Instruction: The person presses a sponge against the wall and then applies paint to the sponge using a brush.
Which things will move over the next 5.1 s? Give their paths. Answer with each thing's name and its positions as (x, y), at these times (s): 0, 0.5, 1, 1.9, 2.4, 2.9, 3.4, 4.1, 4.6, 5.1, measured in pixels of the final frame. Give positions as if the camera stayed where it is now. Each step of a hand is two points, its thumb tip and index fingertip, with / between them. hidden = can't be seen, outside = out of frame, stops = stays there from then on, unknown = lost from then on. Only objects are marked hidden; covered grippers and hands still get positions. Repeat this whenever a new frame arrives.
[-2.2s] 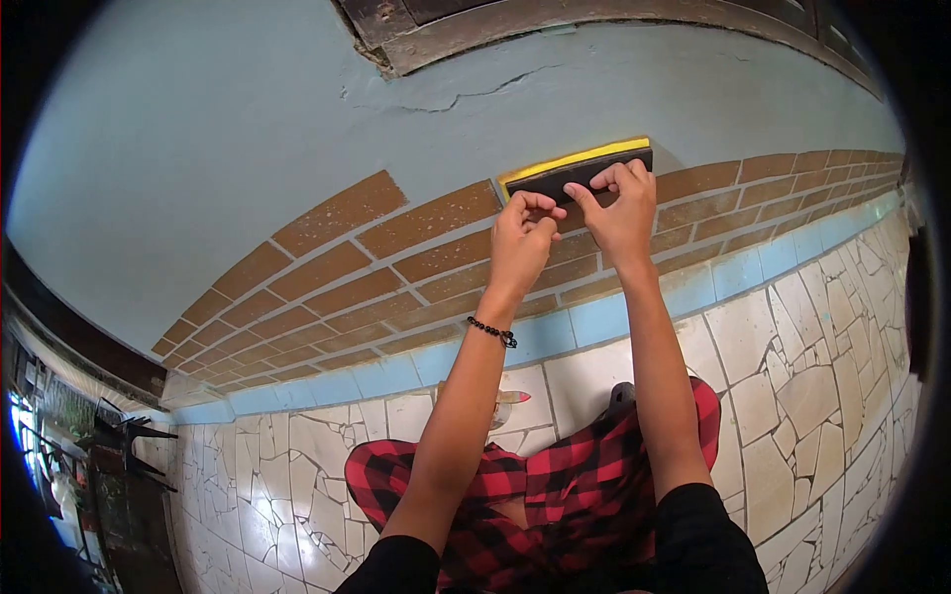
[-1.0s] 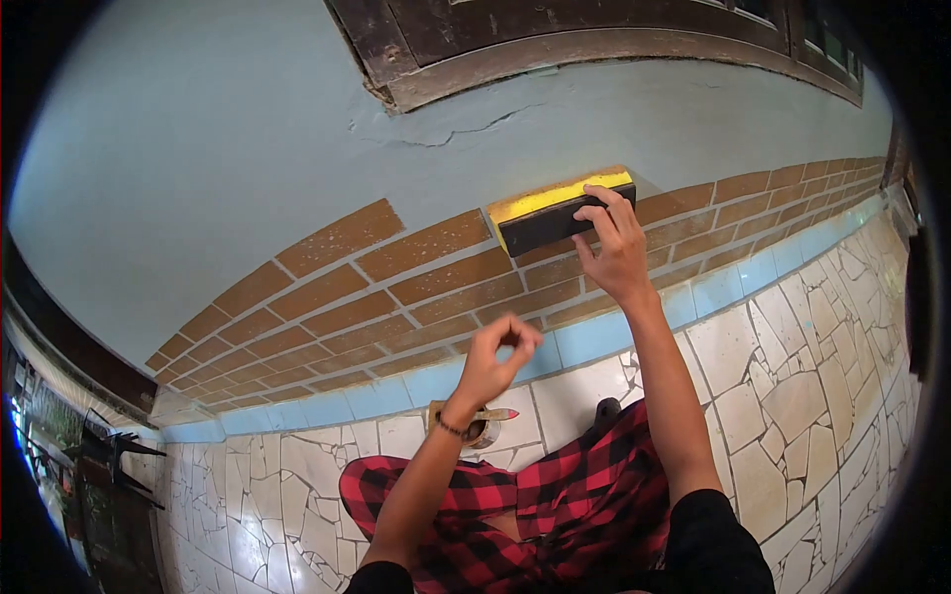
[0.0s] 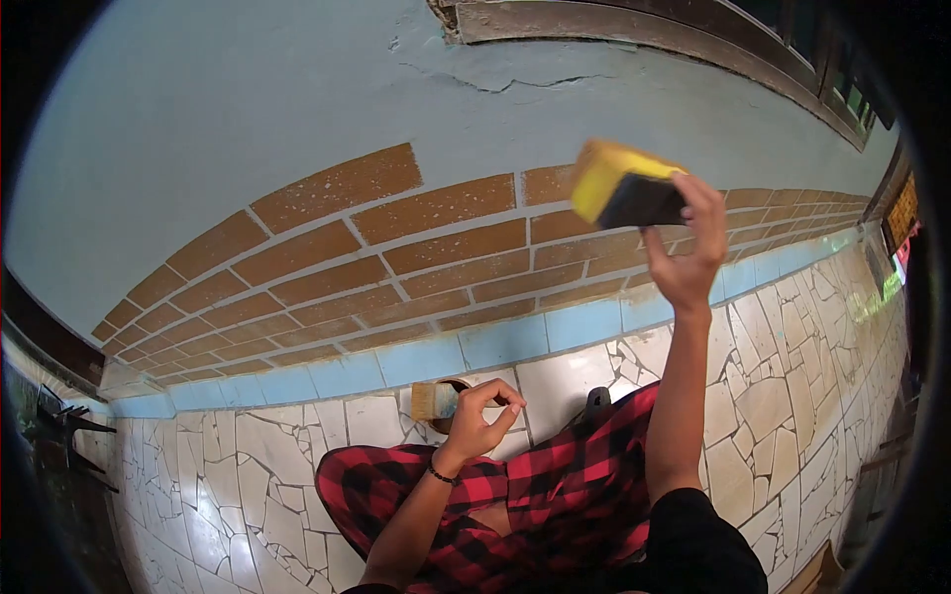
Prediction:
yellow sponge with black backing: (630, 187) (715, 201) (627, 208) (605, 200) stops
left hand: (518, 405)/(517, 404) (546, 391)/(542, 392) (577, 276)/(549, 234) (571, 263)/(540, 214) (567, 263)/(537, 214) (569, 264)/(534, 213) (568, 263)/(534, 213) (567, 263)/(537, 214) stops
right hand: (651, 224)/(673, 175) (742, 209)/(724, 203) (648, 200)/(631, 207) (617, 188)/(613, 213) stops

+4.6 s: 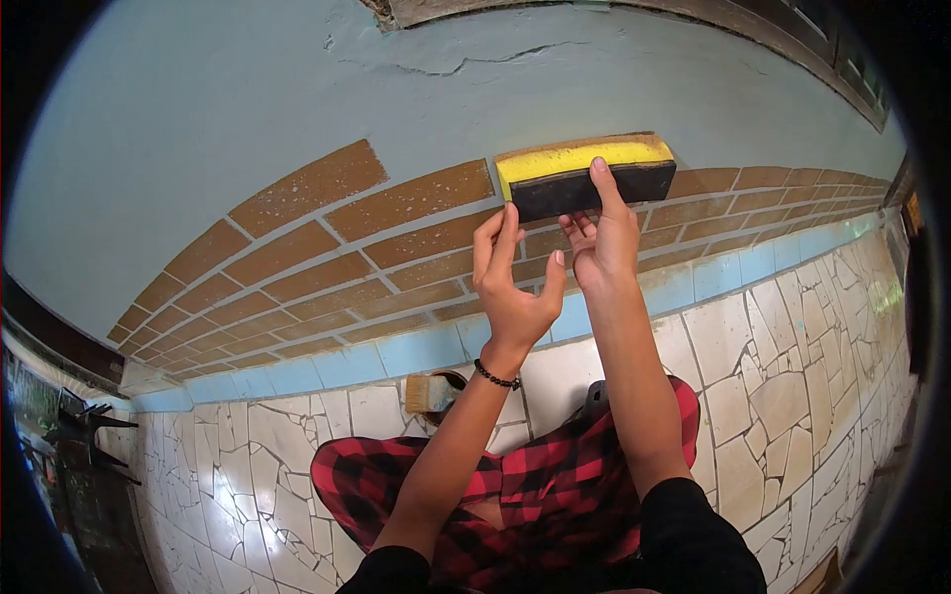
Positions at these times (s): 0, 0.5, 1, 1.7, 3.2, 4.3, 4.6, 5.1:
yellow sponge with black backing: (585, 178) (586, 177) (591, 174) (591, 164) (584, 158) stops
left hand: (551, 254)/(513, 201) (552, 254)/(515, 200) (559, 242)/(523, 204) (574, 194)/(576, 188) (584, 185)/(587, 179) (586, 199)/(582, 202) (591, 222)/(589, 223) (590, 205)/(588, 206)
right hand: (596, 162)/(601, 189) (599, 163)/(604, 193) (599, 172)/(602, 197) (617, 181)/(623, 196) (621, 166)/(639, 161) (606, 167)/(638, 162) (612, 178)/(624, 180) (607, 166)/(615, 170)

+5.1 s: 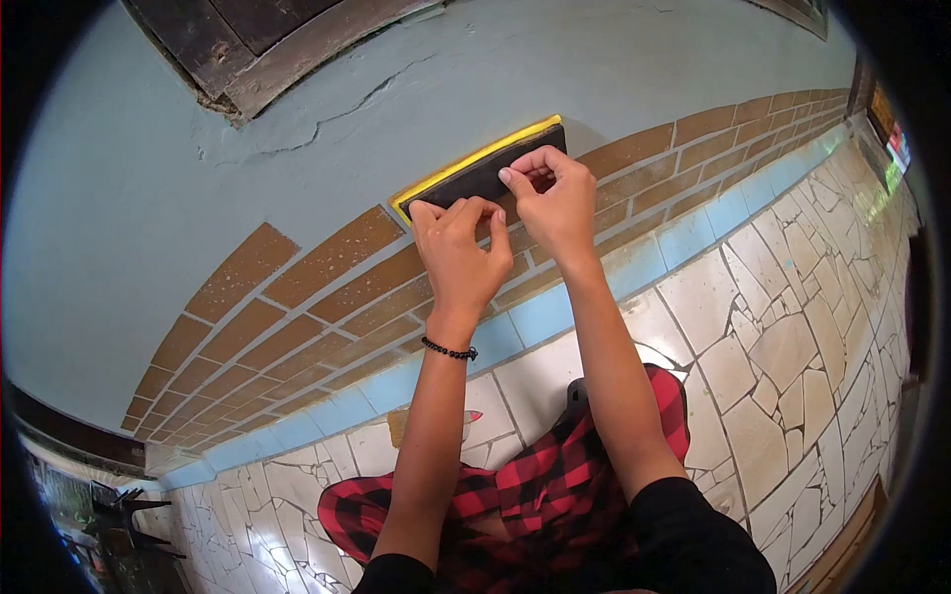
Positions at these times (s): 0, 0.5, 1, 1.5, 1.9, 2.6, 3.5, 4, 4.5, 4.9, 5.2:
yellow sponge with black backing: (480, 174) (479, 169) (481, 171) (484, 173) (481, 172) (478, 177) (493, 172) (655, 94) (356, 178) (340, 202) (318, 217)
left hand: (498, 217)/(496, 219) (491, 204)/(495, 210) (495, 207)/(500, 210) (507, 223)/(501, 210) (507, 228)/(498, 203) (495, 248)/(495, 221) (496, 439)/(499, 408) (482, 436)/(484, 406) (296, 343)/(285, 324) (344, 347)/(296, 291) (354, 357)/(304, 292)
right hand: (508, 171)/(517, 172) (507, 166)/(515, 169) (506, 171)/(515, 173) (509, 179)/(519, 182) (506, 169)/(515, 174) (514, 211)/(496, 194) (541, 210)/(544, 157) (637, 178)/(724, 146) (432, 194)/(344, 173) (402, 218)/(326, 204) (399, 220)/(325, 208)

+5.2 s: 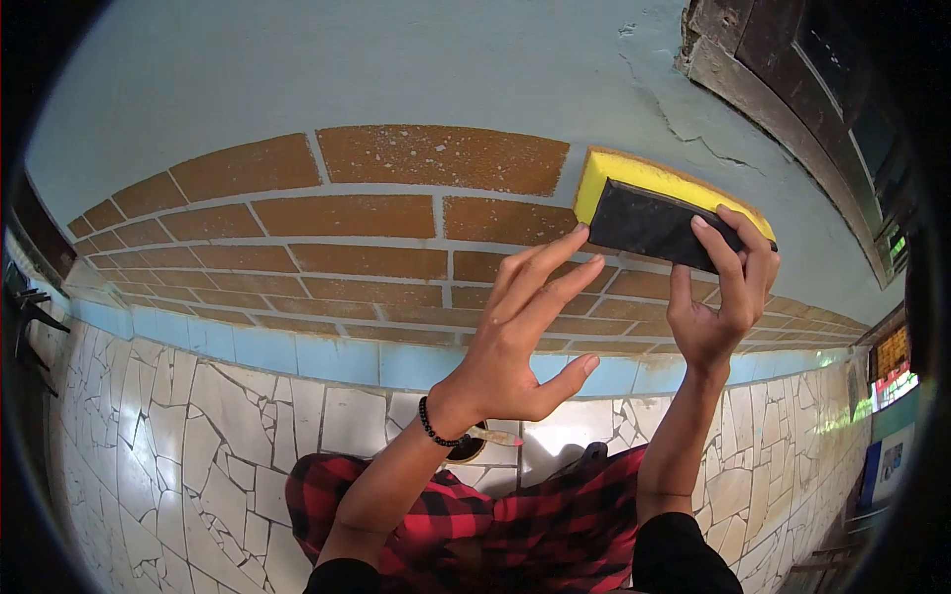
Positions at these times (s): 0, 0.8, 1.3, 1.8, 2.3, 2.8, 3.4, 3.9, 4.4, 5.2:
left hand: (584, 359)/(600, 261) (585, 356)/(605, 294) (584, 354)/(605, 301) (584, 357)/(604, 309) (583, 358)/(604, 313) (585, 361)/(606, 318) (588, 364)/(606, 322) (590, 365)/(606, 324) (601, 369)/(621, 329) (647, 254)/(655, 248)
right hand: (688, 265)/(694, 220) (676, 265)/(681, 219) (677, 263)/(681, 222) (673, 264)/(678, 220) (675, 261)/(679, 222) (673, 262)/(673, 220) (672, 262)/(673, 221) (669, 260)/(671, 220) (673, 258)/(670, 218) (676, 263)/(689, 225)

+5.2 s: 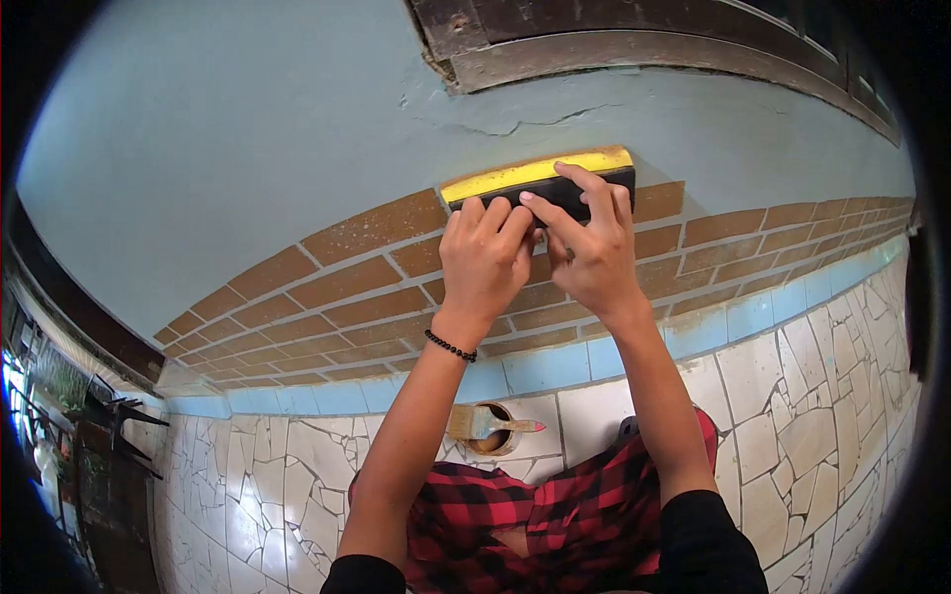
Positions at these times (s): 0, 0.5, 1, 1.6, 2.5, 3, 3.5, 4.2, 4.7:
left hand: (529, 234)/(522, 228) (534, 229)/(526, 231) (536, 229)/(527, 230) (536, 222)/(528, 224) (542, 211)/(523, 218) (544, 196)/(522, 213) (539, 221)/(525, 212) (501, 229)/(513, 194) (496, 225)/(513, 191)
right hand: (558, 229)/(531, 198) (600, 242)/(609, 220) (579, 214)/(610, 196) (571, 194)/(608, 188) (569, 216)/(600, 196) (560, 181)/(597, 183) (564, 199)/(586, 196) (587, 210)/(587, 196) (594, 201)/(590, 172)

